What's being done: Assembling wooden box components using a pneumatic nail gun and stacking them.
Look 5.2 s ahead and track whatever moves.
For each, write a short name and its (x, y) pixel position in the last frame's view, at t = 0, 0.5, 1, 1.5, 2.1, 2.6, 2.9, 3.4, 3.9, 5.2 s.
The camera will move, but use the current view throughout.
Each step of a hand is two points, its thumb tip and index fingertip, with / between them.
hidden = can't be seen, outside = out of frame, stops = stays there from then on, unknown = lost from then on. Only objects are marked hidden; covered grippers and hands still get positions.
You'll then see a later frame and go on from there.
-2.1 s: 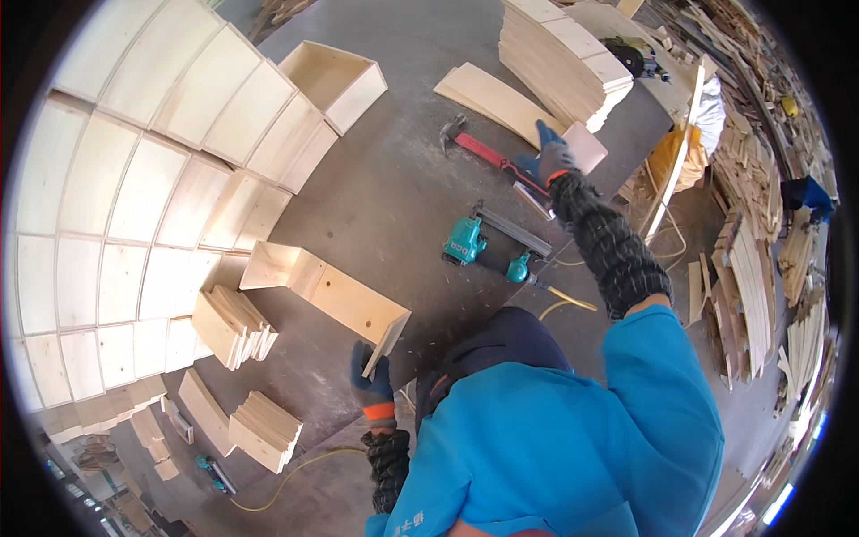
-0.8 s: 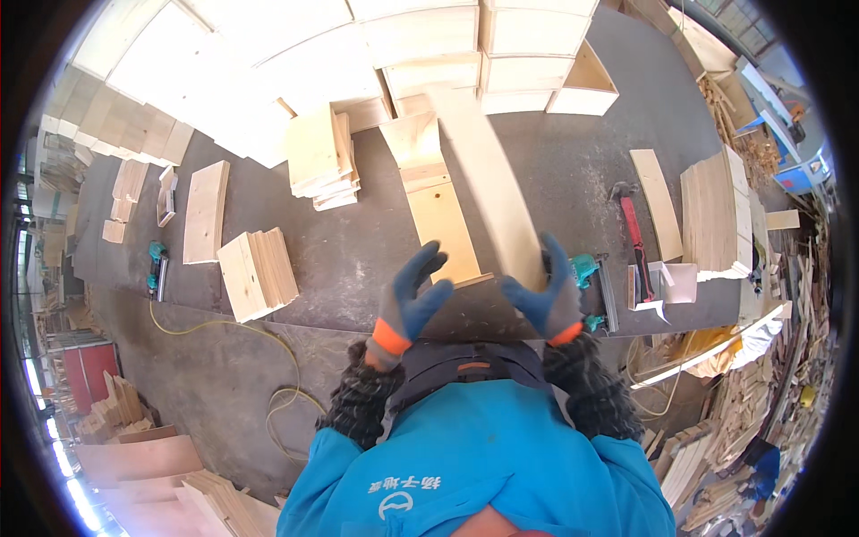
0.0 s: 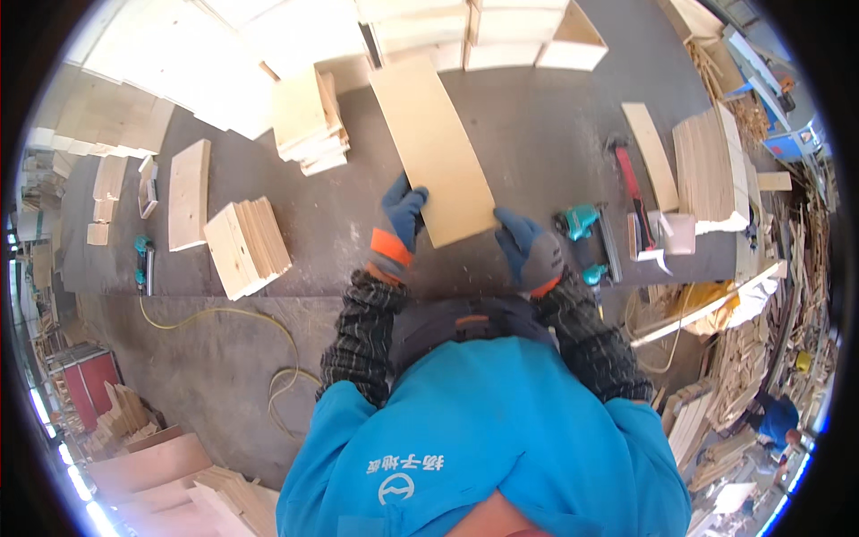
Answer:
teal pneumatic nail gun: (585, 234) (585, 234) (585, 234) (585, 234) (585, 234) (585, 234) (585, 234) (585, 234) (584, 227) (547, 238)
left hand: (425, 188)/(422, 165) (445, 248)/(433, 215) (443, 248)/(437, 218) (444, 250)/(438, 222) (444, 248)/(437, 222) (446, 247)/(437, 220) (447, 248)/(437, 220) (477, 240)/(475, 219) (476, 234)/(474, 223) (481, 234)/(479, 221)
right hand: (506, 236)/(506, 210) (505, 230)/(497, 206) (512, 227)/(499, 208) (509, 231)/(498, 208) (509, 232)/(497, 211) (508, 233)/(497, 211) (508, 232)/(496, 210) (510, 231)/(496, 211) (572, 252)/(595, 224) (547, 271)/(539, 257)

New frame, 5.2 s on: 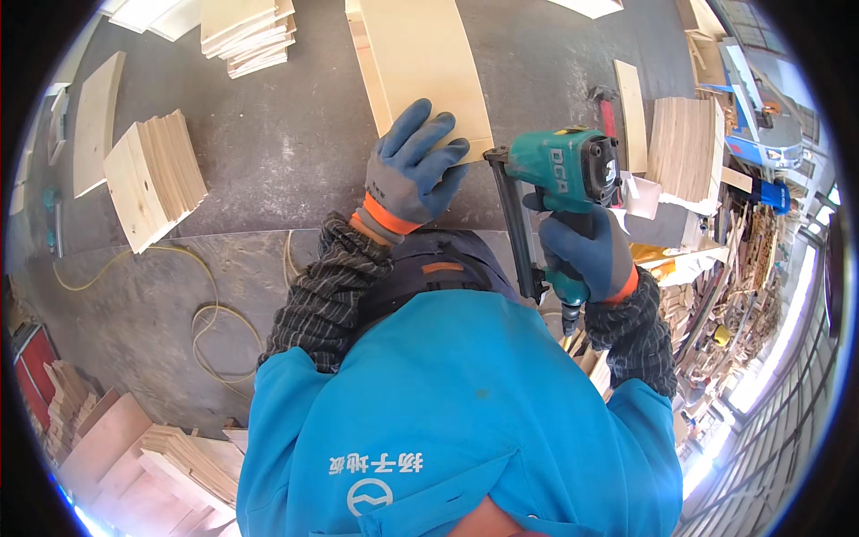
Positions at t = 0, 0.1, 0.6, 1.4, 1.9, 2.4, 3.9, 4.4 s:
wooden box frame: (368, 67) (368, 68) (367, 69) (371, 82) stops
teal pneumatic nail gun: (557, 188) (557, 188) (554, 191) (554, 206) (508, 200) (503, 199) (549, 200) (546, 195)
left hand: (459, 164)/(463, 149) (460, 163)/(463, 148) (460, 164)/(464, 150) (421, 177)/(417, 153) (428, 178)/(423, 158) stops
right hand: (552, 228)/(534, 205) (551, 228)/(534, 205) (544, 227)/(532, 205) (542, 247)/(526, 218) (501, 243)/(491, 232) (494, 244)/(485, 237) (532, 238)/(522, 214) (539, 231)/(527, 211)

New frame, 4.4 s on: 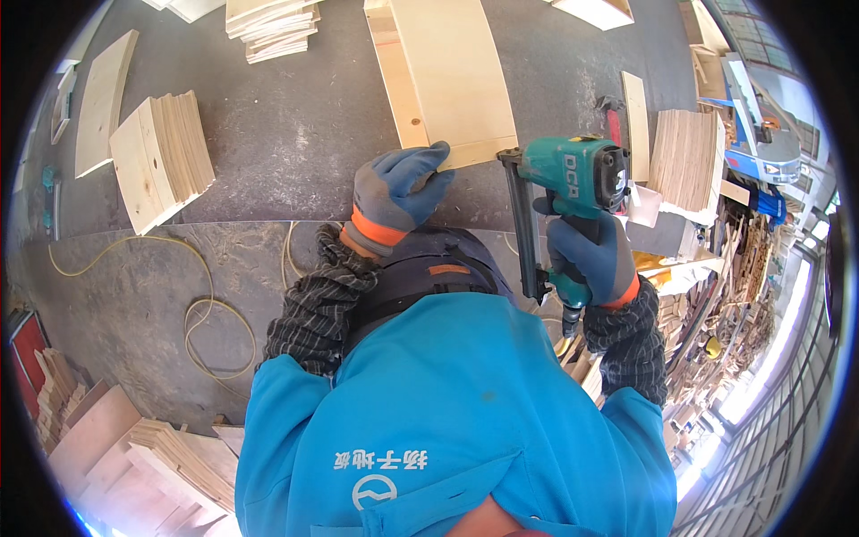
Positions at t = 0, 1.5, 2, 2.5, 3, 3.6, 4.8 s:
narrow plywood side panel: (454, 70) (471, 87) (465, 91) (467, 58) (476, 58) (476, 70) (478, 79)
wooden box frame: (396, 78) (314, 49) (493, 149) hidden hidden hidden hidden
left hand: (449, 173)/(445, 153) (446, 80)/(470, 20) (466, 119)/(519, 106) (419, 105)/(407, 49) (428, 165)/(424, 135) (439, 165)/(451, 138) (439, 166)/(442, 145)
right hand: (559, 227)/(544, 209) (529, 166)/(563, 124) (524, 155)/(565, 107) (504, 194)/(536, 158) (506, 173)/(510, 149) (510, 169)/(513, 146) (506, 180)/(511, 151)

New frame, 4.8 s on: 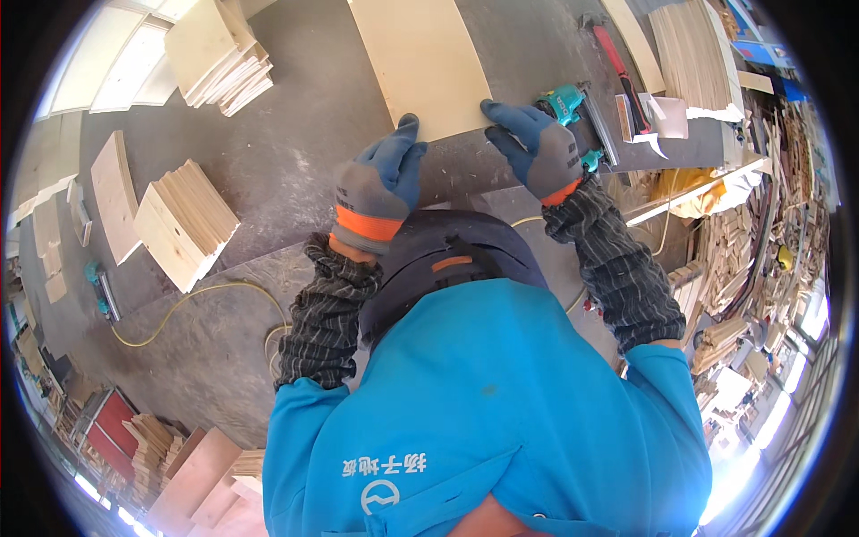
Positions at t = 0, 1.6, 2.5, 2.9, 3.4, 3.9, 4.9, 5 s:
teal pneumatic nail gun: (572, 114) (563, 111) (593, 152) (569, 155) (570, 155) (570, 155) (613, 174) (606, 171)
left hand: (421, 147)/(415, 126) (453, 141)/(453, 126) (459, 137)/(458, 129) (465, 139)/(462, 130) (464, 141)/(463, 128) (465, 137)/(464, 130) (447, 143)/(438, 123) (453, 139)/(445, 121)
right hand: (498, 136)/(490, 106) (567, 121)/(581, 93) (588, 191)/(584, 201) (561, 192)/(559, 203) (559, 197)/(548, 173) (555, 196)/(546, 176) (606, 208)/(600, 206) (600, 208)/(594, 209)

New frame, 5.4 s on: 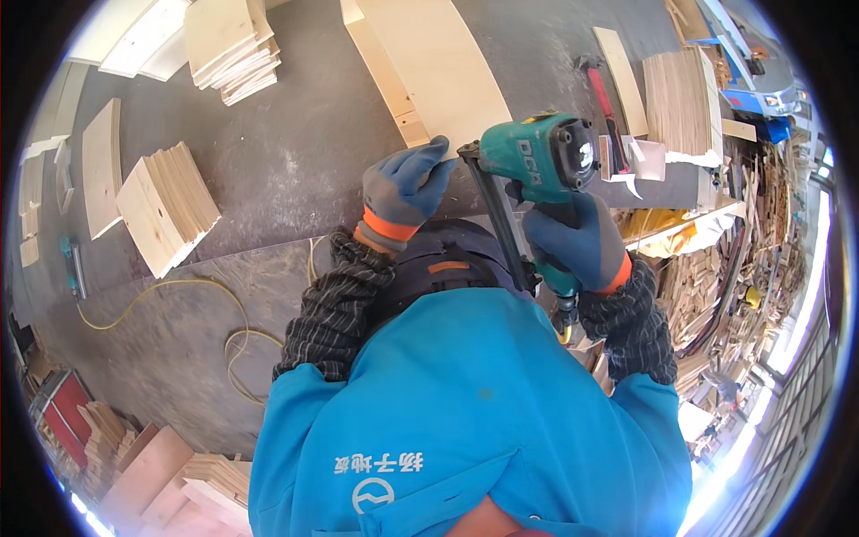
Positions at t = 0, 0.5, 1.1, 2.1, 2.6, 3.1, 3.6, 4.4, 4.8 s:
narrow plywood side panel: (440, 60) (437, 69) (439, 70) (437, 67) (440, 65) (436, 63) (432, 48) (371, 101) (369, 104)
wooden box frame: (383, 72) (376, 76) (376, 77) (378, 75) (380, 73) (375, 71) (375, 51) (471, 80) (469, 72)
teal pneumatic nail gun: (534, 177) (526, 179) (538, 179) (559, 170) (564, 168) (597, 162) (548, 157) (563, 151) (563, 151)
left hand: (449, 163)/(444, 147) (451, 167)/(449, 147) (452, 166)/(446, 147) (452, 164)/(444, 147) (453, 164)/(445, 148) (446, 165)/(439, 147) (431, 88)/(420, 80) (369, 148)/(367, 139) (279, 223)/(268, 203)
right hand: (532, 222)/(526, 218) (521, 218)/(519, 218) (530, 217)/(516, 200) (554, 209)/(539, 190) (562, 203)/(546, 186) (587, 189)/(579, 182) (555, 179)/(567, 157) (495, 142)/(496, 139) (497, 126)/(499, 118)

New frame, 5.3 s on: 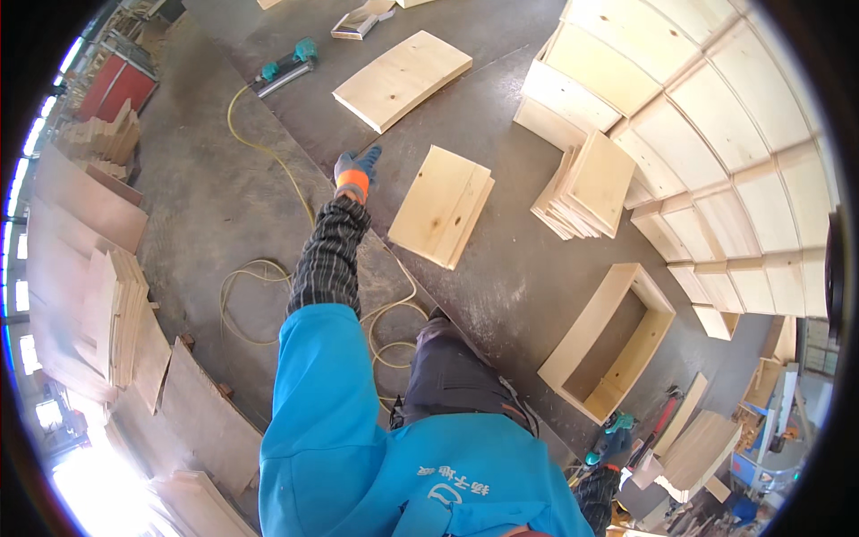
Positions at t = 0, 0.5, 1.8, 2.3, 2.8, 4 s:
wooden box frame: (631, 356) (631, 356) (631, 356) hidden hidden (585, 368)
wide plywood panel: (403, 81) (396, 82) (686, 367) (678, 369) (628, 349) (628, 359)
left hand: (381, 147)/(361, 151) (380, 123)/(378, 135) (523, 425)/(532, 436) (554, 407)/(555, 420) (556, 375)/(553, 343) (539, 379)/(546, 335)
right hand: (626, 431)/(629, 423) (599, 463)/(593, 465) (645, 378)/(654, 359) (672, 380)/(649, 361) (625, 359)/(630, 358) (628, 399)/(650, 384)

